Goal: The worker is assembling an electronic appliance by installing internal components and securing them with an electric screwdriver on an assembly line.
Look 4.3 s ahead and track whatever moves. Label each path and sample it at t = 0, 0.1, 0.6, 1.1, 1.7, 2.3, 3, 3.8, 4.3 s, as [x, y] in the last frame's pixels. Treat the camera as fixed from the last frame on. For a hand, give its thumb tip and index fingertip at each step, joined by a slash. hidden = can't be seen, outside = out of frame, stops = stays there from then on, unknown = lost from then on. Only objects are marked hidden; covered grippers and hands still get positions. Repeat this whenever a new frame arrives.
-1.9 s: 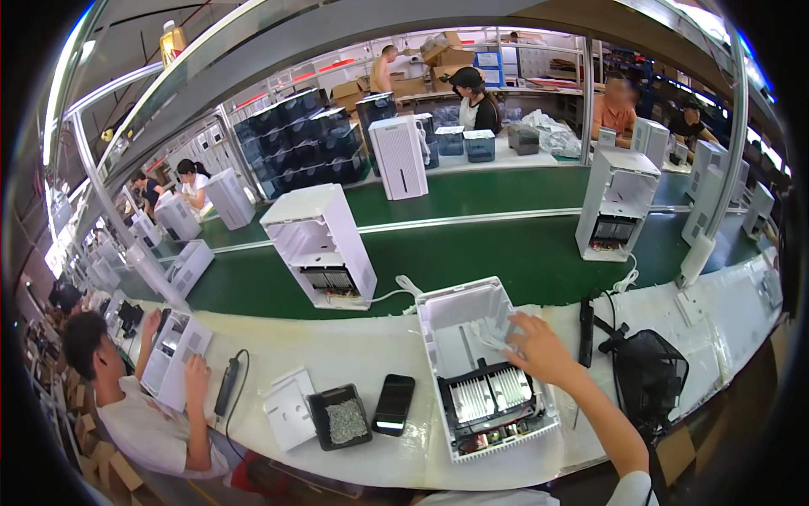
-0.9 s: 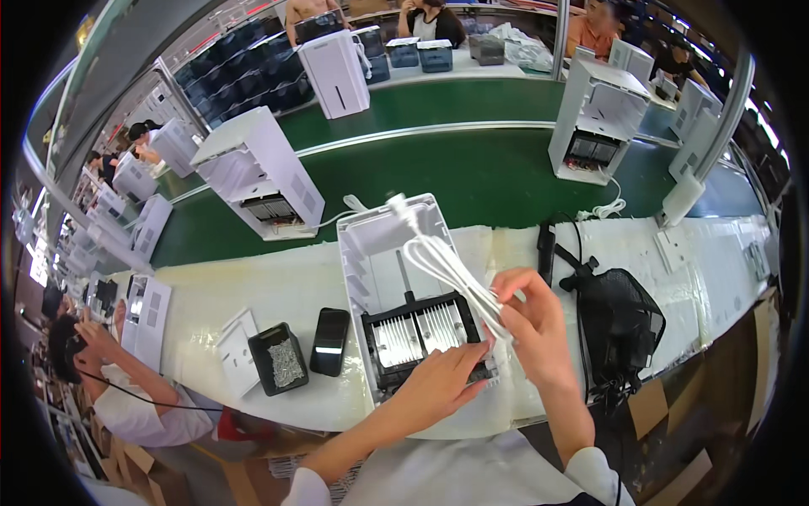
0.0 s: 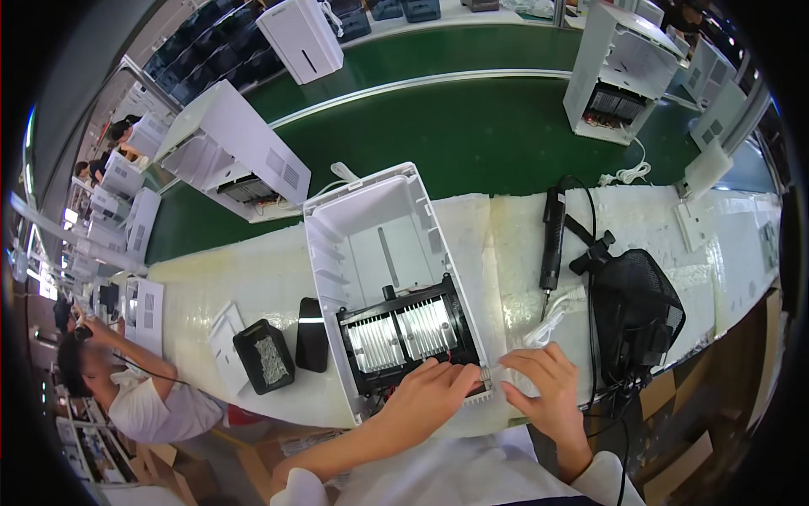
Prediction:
white open appliance housing: [391, 293] [390, 294] [390, 296] [389, 299] [389, 299] [389, 299] [384, 304] [371, 305] [366, 308]
bundled white power cord: [546, 326] [541, 323] [538, 320] [542, 320] [488, 370] [496, 363] stops
white plastic divider panel: [227, 352] [227, 352] [227, 352] [227, 352] [228, 351] [306, 308] [344, 286] [325, 292] [349, 298]
left hand: [478, 390]/[470, 380] [477, 393]/[470, 381] [465, 401]/[474, 375] [365, 385]/[369, 376] [224, 377]/[221, 370] [255, 307]/[270, 297] [335, 320]/[308, 272] [326, 324]/[303, 277] [324, 326]/[301, 279]
right hand: [515, 375]/[514, 360] [501, 375]/[504, 362] [489, 379]/[505, 360] [527, 345]/[530, 352] [522, 327]/[516, 353] [353, 306]/[320, 286] [395, 274]/[375, 264] [388, 280]/[353, 273] [387, 293]/[376, 280]

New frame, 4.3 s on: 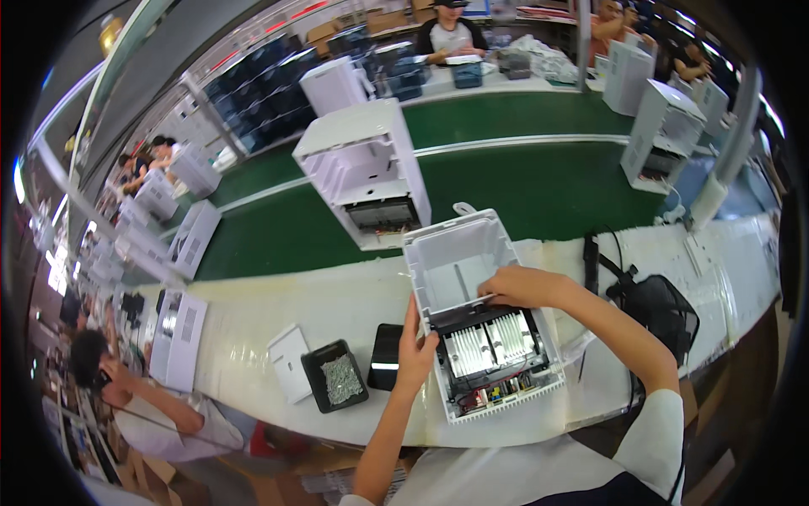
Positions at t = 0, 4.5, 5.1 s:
white open appliance housing: [480, 316] [482, 333] [482, 333]
white plastic divider panel: [463, 310] [480, 321] [480, 321]
black electric screwdriver: [590, 263] [652, 423] [657, 405]
left hand: [436, 337]/[415, 297] [338, 384]/[336, 383] [318, 373]/[319, 374]
right hand: [497, 303]/[485, 295] [594, 452]/[668, 371] [605, 446]/[648, 366]

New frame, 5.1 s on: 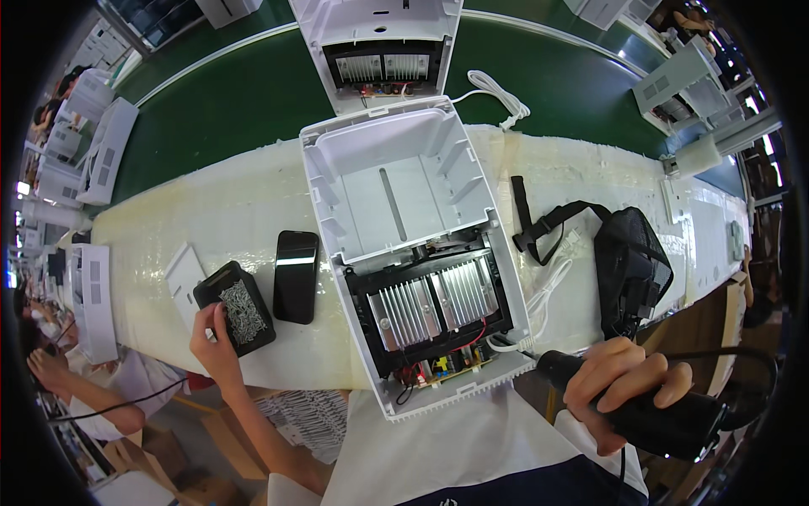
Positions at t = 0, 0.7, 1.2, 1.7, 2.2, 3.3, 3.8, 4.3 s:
black electric screwdriver: [632, 402] hidden hidden [566, 486] [454, 478] [410, 489] [608, 431] [689, 391]
left hand: [214, 310]/[217, 310] [350, 395]/[349, 385] [375, 427]/[376, 416] [369, 387]/[377, 351] [387, 375]/[394, 350] [266, 298]/[258, 296] [259, 300]/[254, 299] [320, 334]/[325, 329]

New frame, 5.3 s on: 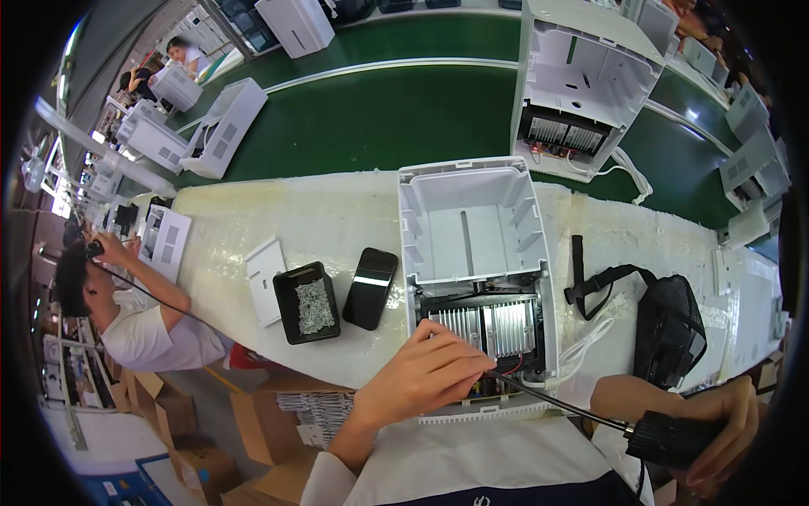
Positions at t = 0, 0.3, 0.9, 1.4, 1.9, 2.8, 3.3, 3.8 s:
white open appliance housing: [477, 288] [477, 288] [473, 280] [481, 276] [479, 272] [480, 298] [471, 313] [471, 313]
bundled white power cord: [582, 347] [582, 347] [582, 347] [582, 347] [582, 347] [536, 399] [465, 405] [465, 405]
white plastic divider panel: [478, 277] [478, 277] [478, 277] [478, 277] [478, 277] [496, 287] [490, 304] [490, 304]
black electric screwdriver: [676, 443] [703, 379] [646, 211] [625, 224] [622, 217] [710, 357] [664, 370] [602, 381]
left hand: [477, 370]/[489, 363] [475, 339]/[495, 300] [455, 297]/[465, 276] [463, 297]/[475, 275] [463, 294]/[477, 272] [427, 297]/[460, 236] [315, 276]/[316, 275] [301, 297]/[299, 293]

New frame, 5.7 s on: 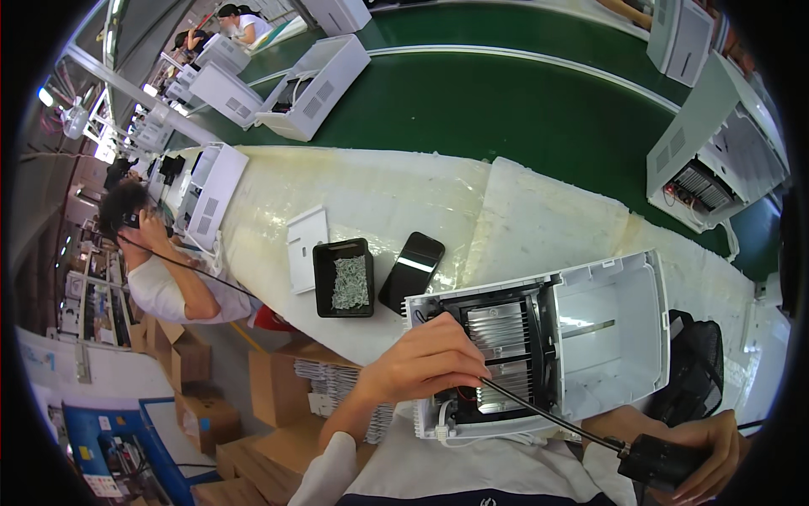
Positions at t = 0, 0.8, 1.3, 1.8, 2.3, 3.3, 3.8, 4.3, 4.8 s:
white open appliance housing: [541, 348] [560, 355] [550, 347] [548, 344] [549, 340] [573, 320] [603, 300] stops
bundled white power cord: [499, 440] hidden hidden hidden hidden [485, 373] [473, 223] stops
white plastic divider panel: [555, 348] [555, 348] [555, 348] [555, 348] [555, 348] [603, 317] [611, 300] stops
black electric screwdriver: [667, 464] [700, 239] [674, 259] [669, 260] [672, 247] [698, 210] hidden hidden [694, 484]
left hand: [480, 387]/[482, 369] [493, 337]/[490, 330] [491, 332]/[487, 326] [495, 333]/[493, 324] [494, 329]/[497, 321] [594, 415]/[620, 396] [430, 317]/[439, 304] [362, 278]/[358, 276] [380, 285]/[379, 285]

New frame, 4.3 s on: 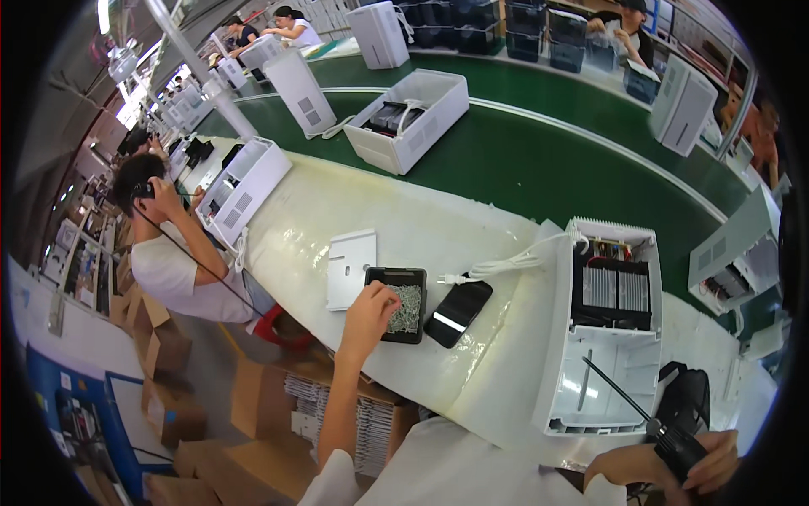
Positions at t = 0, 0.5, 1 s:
black electric screwdriver: [731, 433] [689, 480] outside
left hand: [403, 300]/[401, 297] [436, 305]/[434, 306] [520, 379]/[519, 374]

